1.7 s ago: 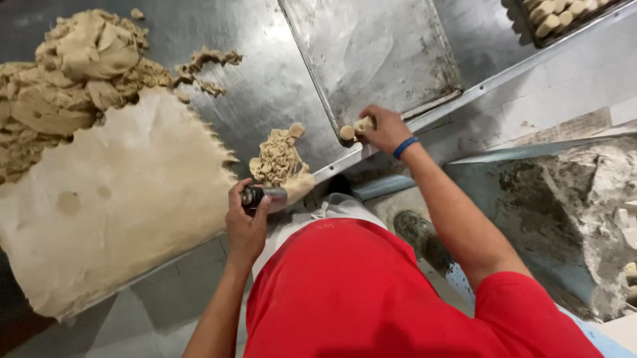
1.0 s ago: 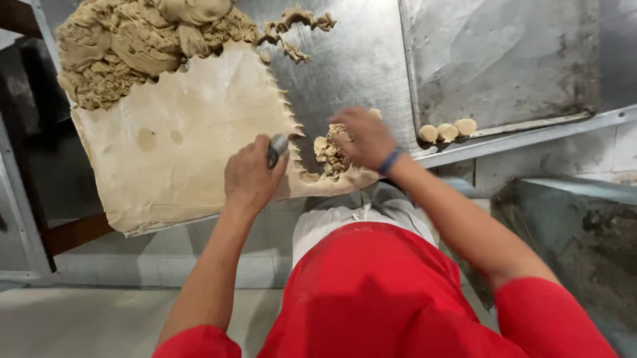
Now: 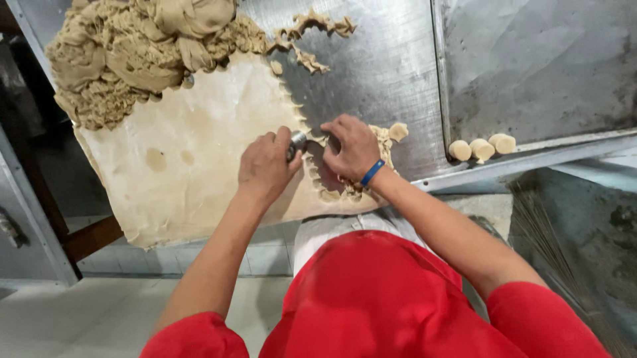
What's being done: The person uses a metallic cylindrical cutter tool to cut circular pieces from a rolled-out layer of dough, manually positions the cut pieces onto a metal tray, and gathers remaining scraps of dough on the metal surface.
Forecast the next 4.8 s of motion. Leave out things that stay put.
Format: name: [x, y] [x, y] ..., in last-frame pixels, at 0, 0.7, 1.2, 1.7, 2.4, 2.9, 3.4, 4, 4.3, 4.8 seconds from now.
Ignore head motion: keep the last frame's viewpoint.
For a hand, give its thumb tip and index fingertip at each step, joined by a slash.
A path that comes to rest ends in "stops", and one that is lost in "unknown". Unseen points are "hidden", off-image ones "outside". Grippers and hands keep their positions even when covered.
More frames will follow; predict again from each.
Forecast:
metal cylindrical cutter with black cap: [296, 144] [287, 138] [298, 125] [334, 154] [367, 219] [375, 226] [365, 217] [363, 216] [289, 181] [289, 124]
round dough piece: hidden hidden hidden hidden [557, 143] [529, 146] stops
round dough piece: hidden hidden hidden hidden [581, 144] [554, 133] [557, 140] [550, 142] stops
round dough piece: hidden hidden hidden hidden [611, 146] [590, 137] [573, 130] [577, 138] stops
left hand: [299, 155]/[284, 143] [294, 150]/[280, 138] [301, 130]/[290, 116] [336, 163]/[324, 132] [365, 214]/[345, 186] [374, 225]/[360, 200] [364, 220]/[350, 195] [365, 219]/[345, 201] [298, 183]/[269, 177] [294, 129]/[282, 113]
right hand: [330, 145]/[325, 129] [330, 158]/[331, 151] [305, 126]/[308, 119] [365, 160]/[352, 141] [576, 150]/[579, 115] [564, 139]/[565, 118] [582, 145]/[581, 119] [582, 151]/[585, 116] [546, 145]/[558, 101] [309, 127]/[306, 107]

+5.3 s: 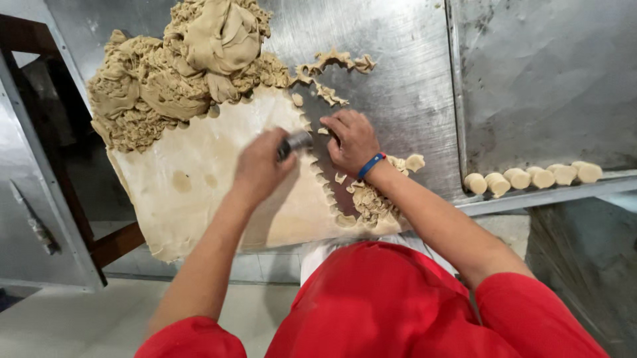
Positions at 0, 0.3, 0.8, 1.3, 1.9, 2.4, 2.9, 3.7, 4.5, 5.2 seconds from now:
metal cylindrical cutter with black cap: [294, 144] [300, 129] [281, 126] [296, 117] [323, 131] [428, 217] [414, 240] [414, 248] [374, 197] [338, 205]
round dough piece: hidden hidden hidden hidden hidden [467, 183] [634, 165] [634, 178] stops
left hand: [296, 158]/[288, 141] [304, 139]/[292, 124] [285, 141]/[275, 125] [299, 125]/[289, 110] [328, 140]/[321, 111] [448, 203]/[439, 180] [419, 242]/[407, 211] [421, 249]/[409, 219] [379, 194]/[357, 182] [343, 213]/[325, 200]
right hand: [333, 139]/[324, 122] [322, 140]/[320, 123] [325, 127]/[317, 110] [308, 128]/[308, 110] [358, 142]/[352, 118] [499, 171]/[476, 154] [625, 166]/outside outside [560, 221]/[559, 216] [563, 201]/[571, 199]

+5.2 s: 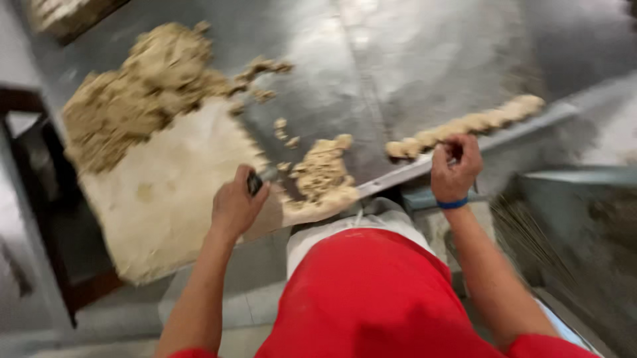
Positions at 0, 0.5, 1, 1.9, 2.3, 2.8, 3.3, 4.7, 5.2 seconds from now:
metal cylindrical cutter with black cap: [261, 179] [219, 111] [237, 121] [223, 106] [259, 115] [293, 136] [304, 221] [308, 211] [309, 211]
round dough piece: hidden hidden hidden hidden hidden [350, 135] [538, 83] [396, 143] [394, 135]
round dough piece: hidden hidden hidden hidden hidden hidden [551, 77] hidden [407, 123]
left hand: [266, 185]/[249, 176] [226, 119]/[211, 106] [238, 128]/[235, 111] [228, 120]/[228, 105] [262, 117]/[254, 95] [310, 137]/[284, 112] [311, 218]/[296, 198] [318, 214]/[302, 191] [321, 213]/[303, 192]
right hand: [441, 144]/[444, 141] [252, 118]/[248, 81] [249, 103]/[242, 90] [239, 102]/[231, 85] [283, 119]/[279, 108] [360, 117]/[356, 123] [518, 86]/[535, 64] [393, 153]/[385, 123] [413, 150]/[394, 112]

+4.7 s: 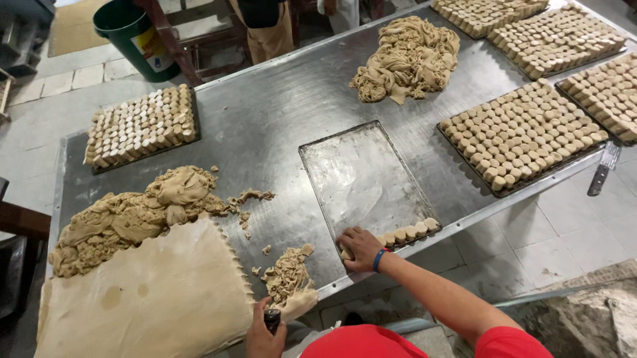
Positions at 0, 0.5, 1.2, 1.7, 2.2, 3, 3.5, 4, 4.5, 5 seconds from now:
metal cylindrical cutter with black cap: [272, 319] [273, 317] [216, 311] [248, 316] [225, 308] [251, 313] [281, 268] [241, 288] [256, 317] [261, 320]
round dough piece: hidden hidden hidden hidden hidden hidden hidden [342, 233] [368, 235] [365, 237]
round dough piece: hidden hidden hidden hidden hidden hidden hidden [351, 228] [373, 227] [379, 222]
left hand: [281, 323]/[268, 298] [284, 319]/[269, 298] [223, 315]/[206, 311] [247, 327]/[241, 314] [230, 312]/[217, 308] [248, 318]/[244, 313] [286, 272]/[275, 257] [241, 280]/[230, 270] [254, 311]/[243, 299] [261, 314]/[249, 301]
right hand: [346, 264]/[338, 239] [361, 262]/[344, 231] [267, 291]/[261, 273] [259, 311]/[258, 305] [261, 292]/[258, 284] [271, 305]/[265, 300] [290, 253]/[275, 252] [338, 236]/[339, 227] [368, 236]/[369, 224] [373, 225]/[372, 219]

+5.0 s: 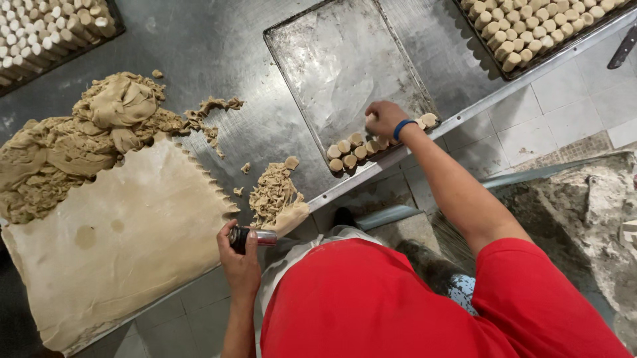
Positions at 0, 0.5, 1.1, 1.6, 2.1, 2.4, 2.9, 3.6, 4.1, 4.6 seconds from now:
metal cylindrical cutter with black cap: [252, 238] [243, 242] [226, 216] [208, 214] [223, 207] [231, 210] [259, 179] [263, 230] [258, 221] [255, 223]
round dough piece: [370, 121] [365, 132] stops
left hand: [251, 233]/[236, 221] [247, 239]/[228, 237] [232, 220]/[220, 212] [215, 222]/[203, 214] [228, 211]/[218, 201] [233, 211]/[229, 204] [267, 184]/[249, 166] [263, 223]/[247, 210] [260, 219]/[240, 205] [257, 222]/[239, 209]
right hand: [362, 125]/[361, 118] [357, 133]/[356, 122] [242, 222]/[240, 207] [241, 207]/[228, 188] [232, 210]/[232, 200] [243, 216]/[244, 209] [274, 173]/[261, 167] [371, 122]/[372, 111] [386, 121]/[380, 111] [347, 173]/[340, 136]

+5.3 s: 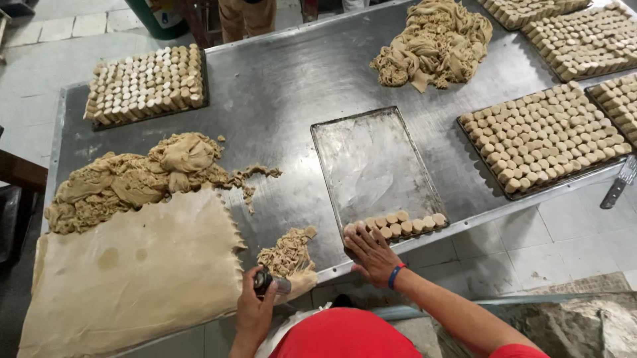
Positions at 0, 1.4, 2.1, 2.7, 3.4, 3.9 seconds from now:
metal cylindrical cutter with black cap: [272, 284] [203, 258] [237, 251] [225, 241] [244, 247] [286, 226]
left hand: [275, 283]/[261, 269] [211, 260]/[193, 258] [237, 259]/[229, 248] [227, 247]/[219, 236] [246, 250]/[244, 238] [293, 229]/[284, 210]
right hand: [353, 266]/[348, 238] [263, 243]/[260, 217] [243, 257]/[244, 248] [248, 249]/[244, 236] [265, 252]/[259, 239] [300, 213]/[284, 217]

